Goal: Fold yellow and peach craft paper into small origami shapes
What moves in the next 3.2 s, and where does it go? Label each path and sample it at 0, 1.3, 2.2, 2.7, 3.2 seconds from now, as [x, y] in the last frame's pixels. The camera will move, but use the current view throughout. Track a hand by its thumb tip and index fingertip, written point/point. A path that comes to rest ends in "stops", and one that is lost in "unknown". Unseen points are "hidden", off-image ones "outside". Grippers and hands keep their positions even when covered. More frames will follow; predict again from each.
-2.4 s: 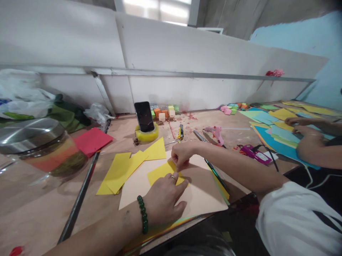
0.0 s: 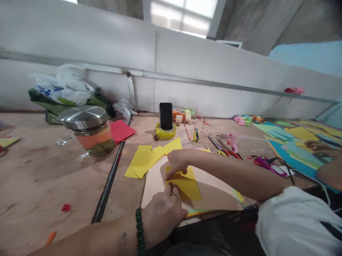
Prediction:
left hand: [182, 211]/[177, 200] [186, 220]/[178, 191] [187, 219]/[178, 194] [177, 192]/[171, 200] [175, 192]/[176, 189]
right hand: [165, 182]/[178, 173] [170, 182]/[176, 174] [170, 172]/[175, 166] [185, 187]/[185, 169] [204, 192]/[191, 185]

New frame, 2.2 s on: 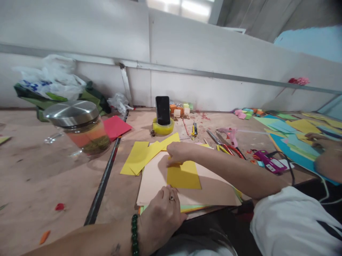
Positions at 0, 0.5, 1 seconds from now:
left hand: [184, 214]/[175, 190] [174, 189]/[167, 197] [172, 189]/[173, 185]
right hand: [167, 169]/[173, 162] [182, 184]/[182, 165] [201, 188]/[188, 181]

